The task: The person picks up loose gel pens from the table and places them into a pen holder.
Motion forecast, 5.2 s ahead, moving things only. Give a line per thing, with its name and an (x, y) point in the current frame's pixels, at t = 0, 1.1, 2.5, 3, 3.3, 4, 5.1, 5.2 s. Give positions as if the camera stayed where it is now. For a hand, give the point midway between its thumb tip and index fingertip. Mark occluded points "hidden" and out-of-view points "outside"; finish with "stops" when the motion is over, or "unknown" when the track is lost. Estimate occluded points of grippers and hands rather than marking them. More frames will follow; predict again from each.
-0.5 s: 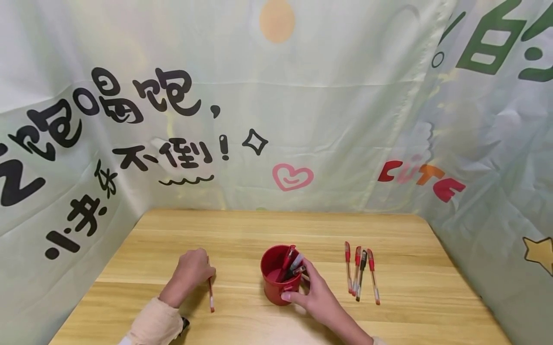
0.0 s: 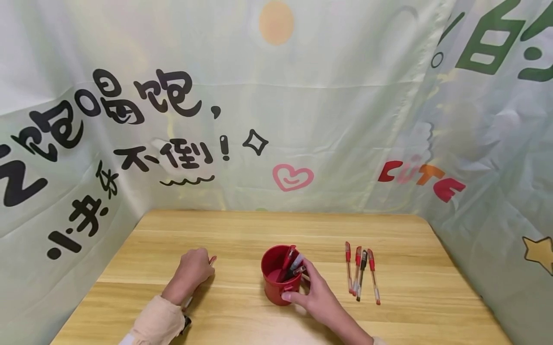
red gel pen: (212, 262) (225, 245) (258, 227) (273, 230) (282, 240) (287, 262) (290, 269) (289, 270)
left hand: (209, 272) (231, 249) (265, 228) (280, 234) (289, 242) (294, 266) (296, 271) (296, 271)

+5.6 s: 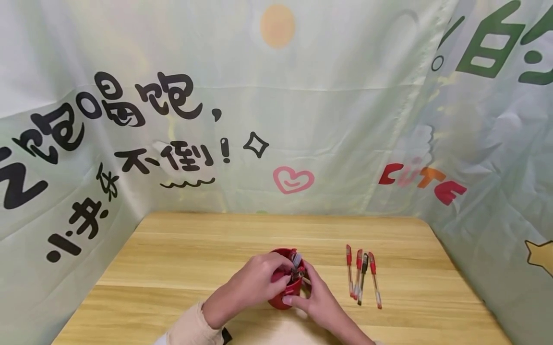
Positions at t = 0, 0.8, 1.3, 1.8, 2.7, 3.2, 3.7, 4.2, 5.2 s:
red gel pen: (375, 280) (375, 280) (375, 280) (375, 280) (375, 280) (375, 280) (375, 280) (376, 282) (374, 265)
left hand: (296, 274) (275, 261) (279, 271) (284, 273) (288, 275) stops

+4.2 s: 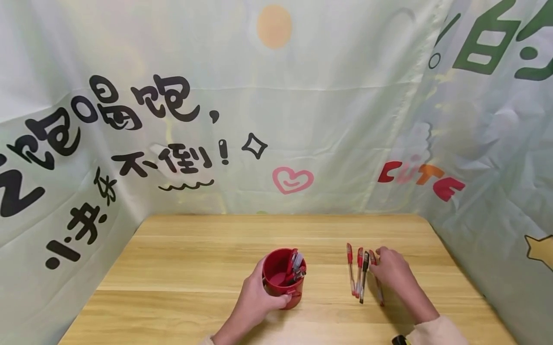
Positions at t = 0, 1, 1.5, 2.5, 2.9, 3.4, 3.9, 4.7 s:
red gel pen: (378, 281) (375, 264) (386, 261) (366, 244) (349, 237) (318, 231) (298, 247) (299, 258)
right hand: (381, 261) (384, 272) (388, 259) (371, 234) (355, 229) (324, 230) (306, 245) (305, 255)

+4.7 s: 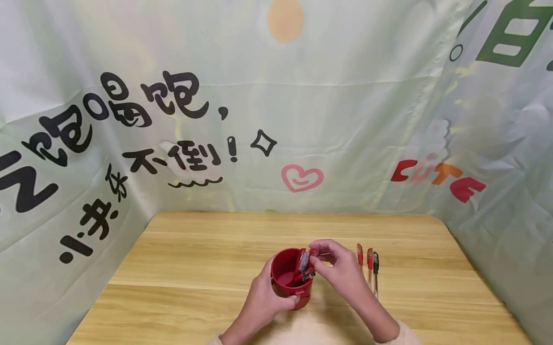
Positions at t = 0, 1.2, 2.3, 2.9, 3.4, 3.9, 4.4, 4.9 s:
black gel pen: (376, 275) (376, 275) (376, 275) (375, 279) (380, 280) (386, 283) (389, 278) (370, 258)
right hand: (315, 256) (342, 243) (383, 248) (382, 255) (386, 261) (383, 263) (386, 254) (372, 228)

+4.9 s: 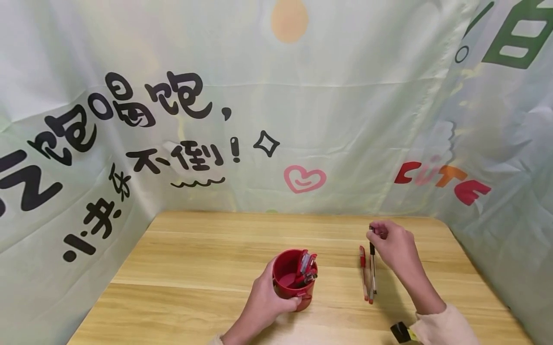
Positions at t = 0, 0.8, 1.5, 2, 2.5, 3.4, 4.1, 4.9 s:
black gel pen: (373, 261) (336, 235) (318, 248) (311, 261) (308, 268) stops
right hand: (375, 230) (352, 209) (333, 226) (327, 243) (317, 259) (325, 254) (357, 240) (378, 251)

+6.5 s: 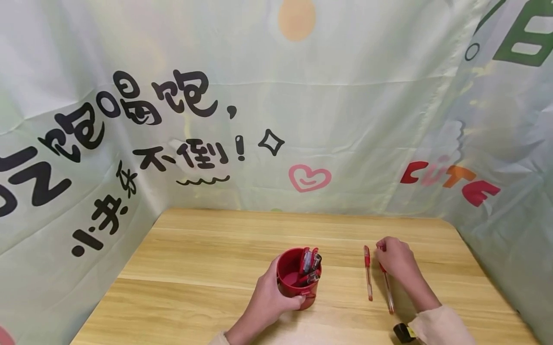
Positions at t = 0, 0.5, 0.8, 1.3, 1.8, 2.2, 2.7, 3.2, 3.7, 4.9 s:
red gel pen: (386, 282) (375, 275) (369, 268) (360, 259) (346, 255) (333, 250) (325, 255) (318, 255) (312, 263) (308, 270)
right hand: (384, 250) (372, 239) (367, 234) (360, 226) (350, 223) (344, 224) (338, 229) (330, 237) (326, 249) (323, 265)

